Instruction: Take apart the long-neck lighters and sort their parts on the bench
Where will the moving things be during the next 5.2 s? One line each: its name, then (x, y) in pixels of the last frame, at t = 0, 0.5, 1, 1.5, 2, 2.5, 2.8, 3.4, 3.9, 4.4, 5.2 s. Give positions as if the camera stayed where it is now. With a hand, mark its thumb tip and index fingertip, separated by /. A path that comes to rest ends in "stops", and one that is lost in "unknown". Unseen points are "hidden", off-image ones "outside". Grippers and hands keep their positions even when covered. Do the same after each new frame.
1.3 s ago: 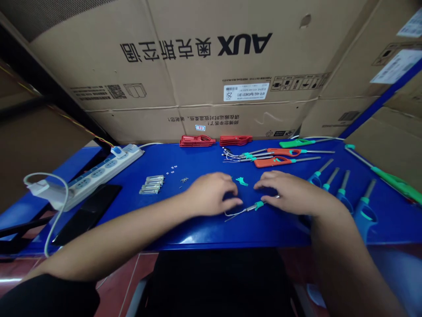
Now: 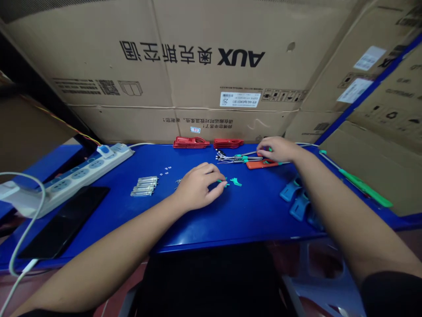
orange long-neck lighter body: (273, 155) (273, 155) (272, 154) (282, 165) (282, 165) (281, 165) (276, 146) (208, 190) (195, 274) (202, 185) (203, 207)
orange long-neck lighter: (263, 164) (264, 164) (277, 175) stops
left hand: (225, 184)/(226, 183) (231, 199)/(231, 197) (229, 199)/(229, 197) (228, 199)/(230, 197) (227, 197)/(227, 195) (228, 199)/(229, 197) (219, 177)/(224, 165) (205, 191)/(199, 195) (194, 272)/(181, 285) (198, 193)/(203, 184) unknown
right hand: (258, 153)/(255, 153) (278, 168)/(272, 162) (280, 159)/(276, 152) (292, 158)/(286, 154) (287, 158)/(277, 151) (294, 170)/(285, 166) (284, 155)/(282, 153) (214, 191)/(219, 191) (219, 292)/(214, 273) (228, 177)/(222, 173) (217, 213)/(217, 213)

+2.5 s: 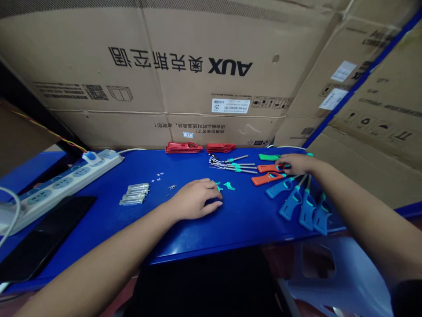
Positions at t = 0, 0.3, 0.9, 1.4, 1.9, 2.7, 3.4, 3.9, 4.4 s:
orange long-neck lighter body: (272, 168) (267, 150) (202, 195) (189, 285) (195, 191) (196, 213) (198, 219) (200, 214) (200, 216)
left hand: (221, 204)/(223, 201) (213, 183)/(217, 170) (199, 197)/(193, 202) (188, 283)/(174, 298) (191, 199)/(197, 190) unknown
right hand: (285, 173)/(276, 168) (275, 158)/(272, 157) (208, 197)/(213, 196) (214, 301)/(209, 282) (221, 182)/(216, 178) (212, 219)/(211, 219) (214, 227)/(215, 228) (218, 219)/(219, 220) (219, 220)/(219, 222)

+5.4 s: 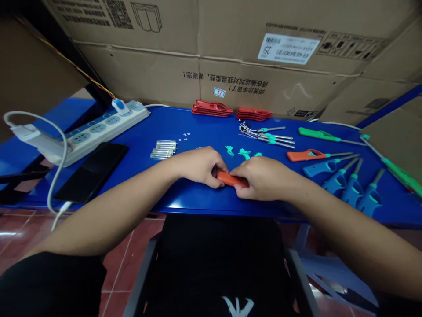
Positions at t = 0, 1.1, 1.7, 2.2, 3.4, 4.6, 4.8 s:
orange lighter cover half: hidden hidden (228, 144) (227, 139) (254, 110) stops
left hand: (219, 184)/(225, 182) (217, 189)/(218, 178) (221, 146)/(221, 144) (221, 139)/(221, 141) (211, 121)/(213, 132) (227, 191)/(228, 178) (229, 191)/(227, 179)
right hand: (239, 188)/(239, 186) (237, 187)/(233, 172) (246, 155)/(240, 150) (242, 144)/(241, 144) (264, 113)/(263, 112) (246, 178)/(249, 181) (240, 180)/(246, 182)

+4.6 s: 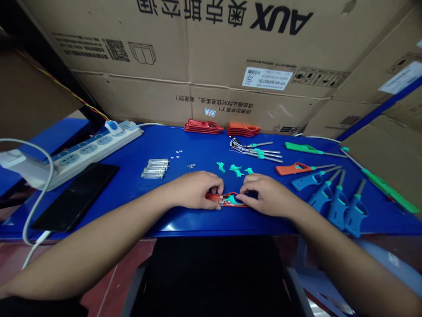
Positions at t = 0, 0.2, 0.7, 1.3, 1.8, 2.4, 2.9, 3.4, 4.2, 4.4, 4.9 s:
green plastic trigger: (233, 200) (233, 200) (235, 196) (240, 172) stops
clear lighter gas tank: (216, 201) (216, 201) (218, 201) (217, 195) (213, 197) (195, 238) (170, 224) (153, 182) hidden hidden hidden
left hand: (219, 209)/(219, 196) (221, 210)/(219, 197) (221, 209)/(215, 201) (221, 200)/(217, 196) (219, 204)/(215, 200) (195, 243)/(200, 235) (166, 221)/(175, 217) (157, 189)/(164, 172) (161, 174)/(166, 156) (161, 175)/(165, 155) (176, 162)/(177, 164)
right hand: (238, 195)/(240, 198) (232, 197)/(237, 199) (236, 197)/(243, 202) (232, 201)/(231, 202) (229, 202)/(222, 198) (206, 234)/(216, 241) (184, 171)/(185, 175) (178, 154)/(168, 154) (180, 159)/(174, 154) (185, 159)/(175, 162) (218, 151)/(206, 145)

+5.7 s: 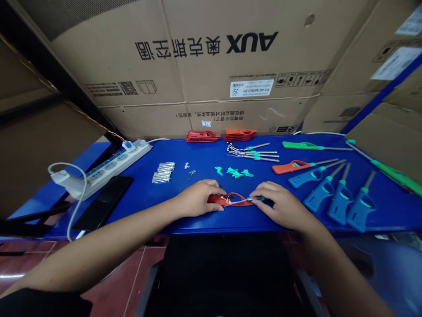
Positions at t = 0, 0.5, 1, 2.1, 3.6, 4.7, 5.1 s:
orange long-neck lighter body: (230, 201) (231, 203) (229, 206) (207, 135) (205, 146) stops
orange lighter cover half: (241, 132) (241, 132) (241, 132) (241, 132) (241, 132) (238, 131) (239, 145)
metal lighter neck with green collar and wires: (259, 199) (256, 185) (259, 156) (257, 158) hidden hidden hidden
bunch of wired metal lighter necks: (252, 153) (252, 153) (252, 153) (252, 153) (252, 157) (281, 156) (281, 156)
left hand: (224, 211)/(229, 196) (227, 215)/(229, 200) (222, 217)/(228, 202) (202, 137)/(203, 133) (198, 149)/(201, 146) (212, 156)/(212, 152) (205, 156)/(203, 147)
right hand: (255, 199)/(249, 198) (254, 190)/(249, 187) (261, 158)/(258, 156) (259, 159)/(257, 160) (255, 166)/(244, 153) (247, 132)/(247, 134) (249, 146)/(248, 148)

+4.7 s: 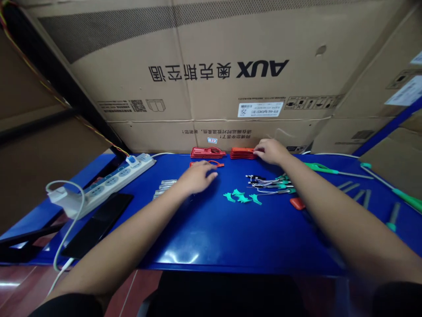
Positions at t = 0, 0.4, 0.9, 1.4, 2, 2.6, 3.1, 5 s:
orange long-neck lighter: (299, 203) (299, 203) (299, 203) (299, 203) (299, 203) (299, 203) (299, 203) (318, 203)
orange lighter cover half: (245, 150) (246, 165) (253, 162) stops
left hand: (217, 176)/(218, 171) (210, 175)/(208, 164) (201, 154)/(205, 152) (196, 153)/(199, 149) (191, 156)/(195, 149) (192, 156)/(194, 151) (193, 156)/(194, 152) unknown
right hand: (255, 152)/(254, 153) (256, 167)/(255, 168) (238, 160)/(236, 159) (219, 155)/(219, 155) (216, 155)/(217, 153) (219, 156)/(220, 153) (220, 156)/(220, 152) (328, 191)/(326, 193)

